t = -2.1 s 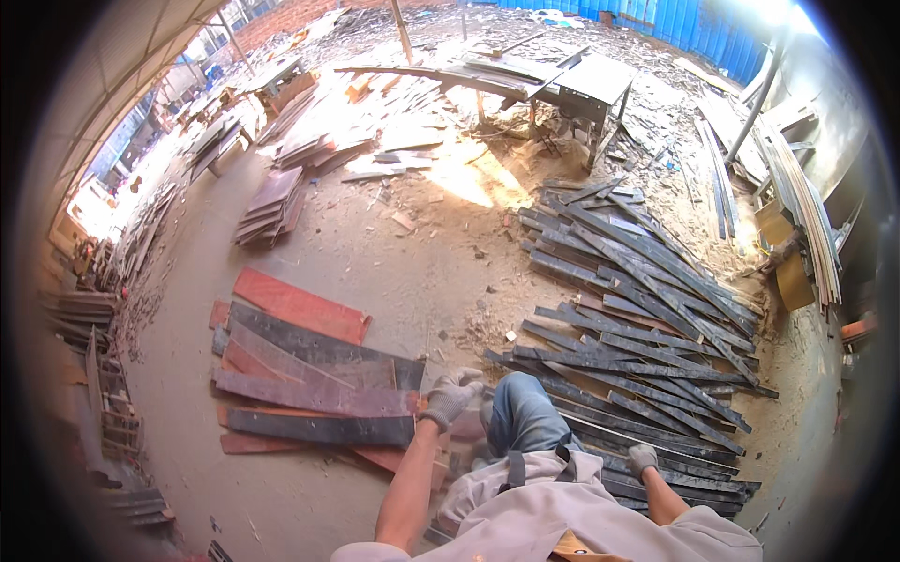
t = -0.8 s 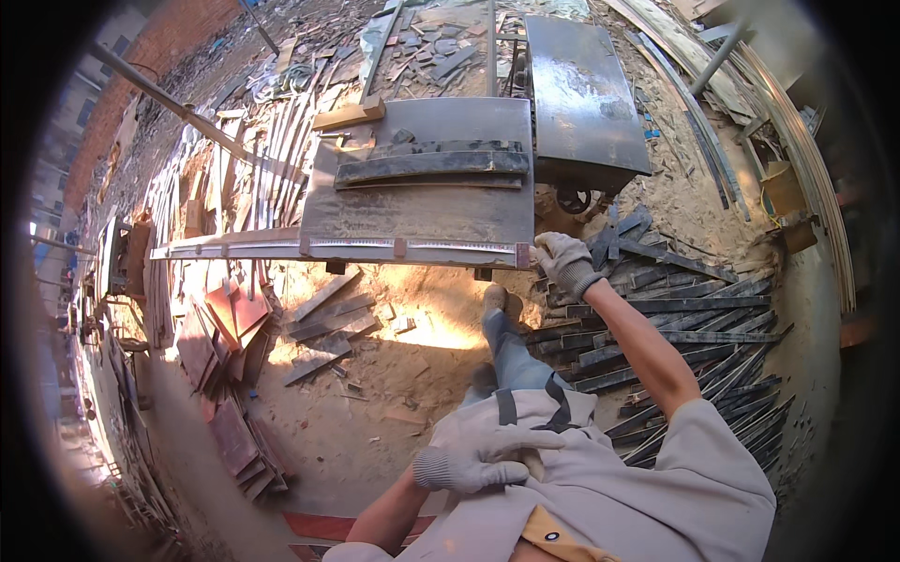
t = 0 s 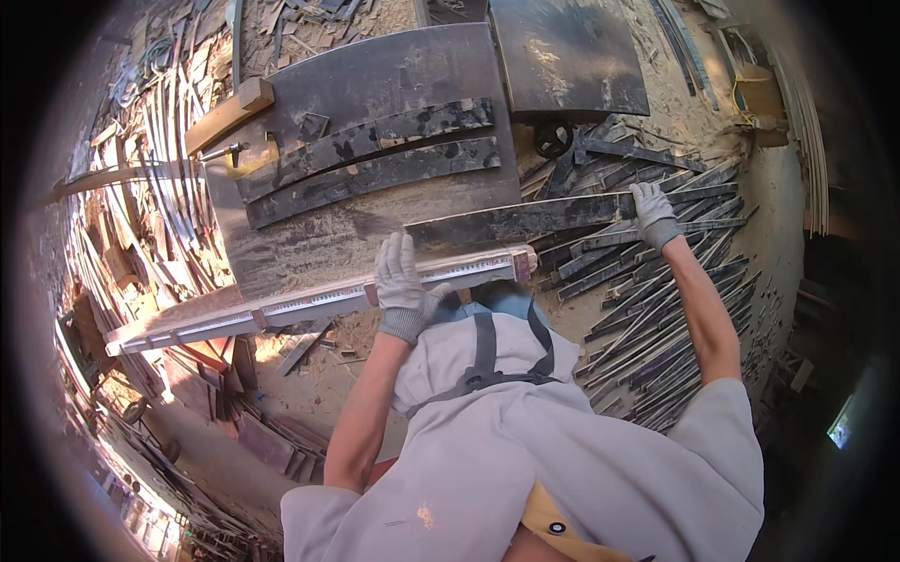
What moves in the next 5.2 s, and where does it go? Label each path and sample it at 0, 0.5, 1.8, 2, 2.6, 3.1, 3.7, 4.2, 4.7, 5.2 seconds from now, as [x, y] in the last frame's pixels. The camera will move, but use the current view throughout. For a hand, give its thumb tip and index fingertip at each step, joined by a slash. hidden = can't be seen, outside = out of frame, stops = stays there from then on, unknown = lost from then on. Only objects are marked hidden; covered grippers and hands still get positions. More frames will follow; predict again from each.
sliding saw table with ruler fence: [368, 190] [386, 183] [415, 239] [421, 234] [428, 223] [425, 230] [432, 232] [437, 236] [447, 247] [458, 246]
black plywood strip: [562, 214] [596, 220] [558, 239] [579, 255] [581, 244] [612, 266] [552, 246] [554, 236] [599, 288] [542, 241]
short black plywood block: hidden hidden hidden hidden hidden [518, 252] hidden hidden [505, 251] [407, 264]
short black plywood block: hidden hidden hidden hidden hidden hidden hidden hidden [506, 244] [398, 254]
left hand: [455, 291]/[411, 236] [479, 276]/[471, 226] [487, 318]/[465, 279] [503, 305]/[492, 259] [498, 284]/[498, 247] [495, 280]/[493, 240] [496, 289]/[492, 241] [488, 279]/[486, 233] [496, 274]/[480, 228] [504, 301]/[483, 254]
right hand: [636, 218]/[633, 185] [643, 210]/[639, 195] [659, 240]/[657, 208] [659, 237]/[656, 208] [643, 235]/[651, 205] [641, 279]/[659, 253] [588, 253]/[595, 224] [594, 239]/[594, 209] [599, 308]/[592, 290] [567, 250]/[570, 220]

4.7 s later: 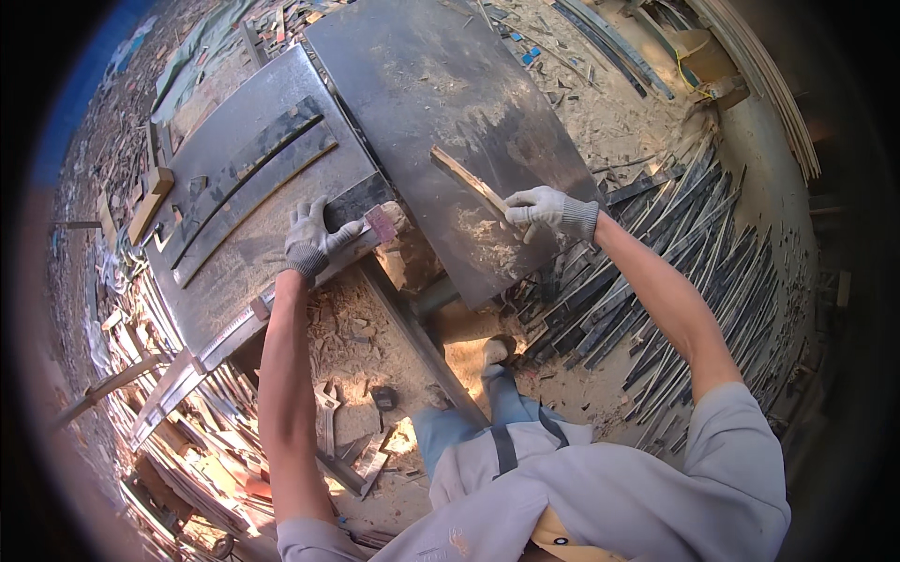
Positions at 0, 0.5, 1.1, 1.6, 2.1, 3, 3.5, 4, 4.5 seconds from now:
sliding saw table with ruler fence: [267, 204] [239, 170] [248, 184] [256, 222] [265, 170] [265, 170] [265, 170] [265, 170] [237, 170]
black plywood strip: [478, 187] [392, 181] [391, 194] [418, 178] [476, 220] hidden hidden hidden hidden
short black plywood block: [359, 208] [263, 249] [263, 249] [263, 249] [263, 249] [285, 256] [283, 193] hidden hidden
short black plywood block: [354, 200] [252, 241] [252, 241] [252, 241] [252, 241] [279, 249] [289, 191] hidden hidden
short black plywood block: hidden hidden hidden [355, 196] [360, 196] [272, 240] [298, 184] hidden hidden
left hand: [360, 235]/[327, 197] [382, 263]/[316, 206] [385, 244]/[351, 203] [378, 246]/[342, 194] [353, 204]/[342, 200] [291, 279]/[237, 238] [306, 176]/[307, 189] [425, 248]/[397, 231] [305, 283]/[283, 282]
right hand: [504, 216]/[498, 212] [433, 179]/[413, 147] [436, 194]/[414, 163] [433, 194]/[431, 161] [477, 230]/[476, 219] [834, 289]/[823, 284] [450, 214]/[453, 206] [817, 360]/[808, 362] [437, 167]/[429, 141]

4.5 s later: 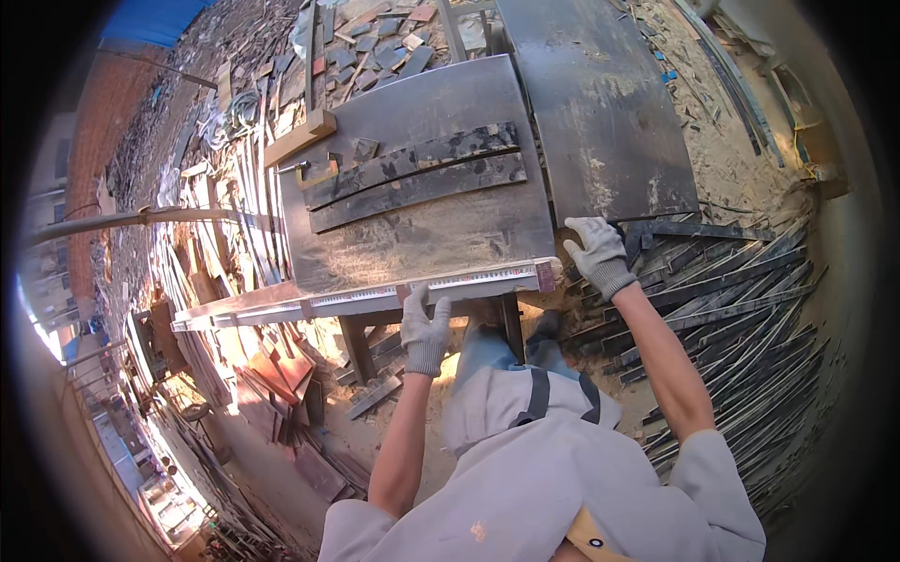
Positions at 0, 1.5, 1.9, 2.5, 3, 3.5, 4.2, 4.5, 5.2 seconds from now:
black plywood strip: [418, 188] [577, 234] [579, 240] [586, 241] [586, 229] [607, 206] [554, 226] [550, 217] [603, 239]
left hand: [447, 300]/[425, 286] [506, 239]/[510, 207] [470, 311]/[420, 258] [500, 302]/[479, 241] [492, 281]/[487, 234] [483, 260]/[487, 220] [491, 273]/[486, 221] [489, 269]/[485, 221] [497, 267]/[482, 210]
right hand: [574, 247]/[576, 222] [653, 232]/[649, 206] [643, 244]/[627, 203] [648, 251]/[631, 200] [649, 244]/[637, 205] [643, 242]/[648, 209] [572, 247]/[567, 213] [609, 237]/[601, 201] [611, 290]/[638, 258]

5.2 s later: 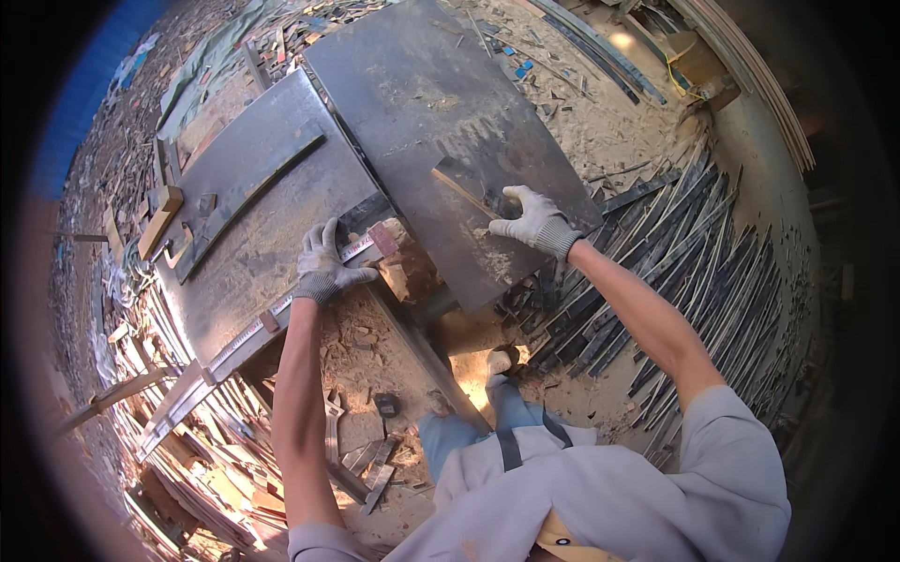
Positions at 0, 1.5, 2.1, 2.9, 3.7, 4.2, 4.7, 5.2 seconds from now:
sliding saw table with ruler fence: [264, 218] [322, 245] [256, 282] [287, 257] [295, 285] [304, 274] stops
black plywood strip: [246, 194] [246, 194] [285, 260] [524, 234] [525, 256] [539, 242] [530, 246] [535, 259]
stack of short black plywood blocks: [363, 216] [773, 359] hidden hidden hidden hidden hidden hidden
left hand: [369, 268]/[332, 218] [526, 340]/[506, 286] [371, 379]/[338, 366] [468, 363]/[388, 296] [430, 399]/[347, 342] [454, 359]/[417, 300] [449, 353]/[417, 295] [434, 319]/[419, 309]
right hand: [494, 229]/[510, 189] [792, 350]/[779, 353] [392, 213]/[365, 161] [628, 185]/[599, 169] [616, 203]/[589, 191] [612, 206]/[588, 193] [608, 199]/[588, 185] [627, 209]/[619, 202]

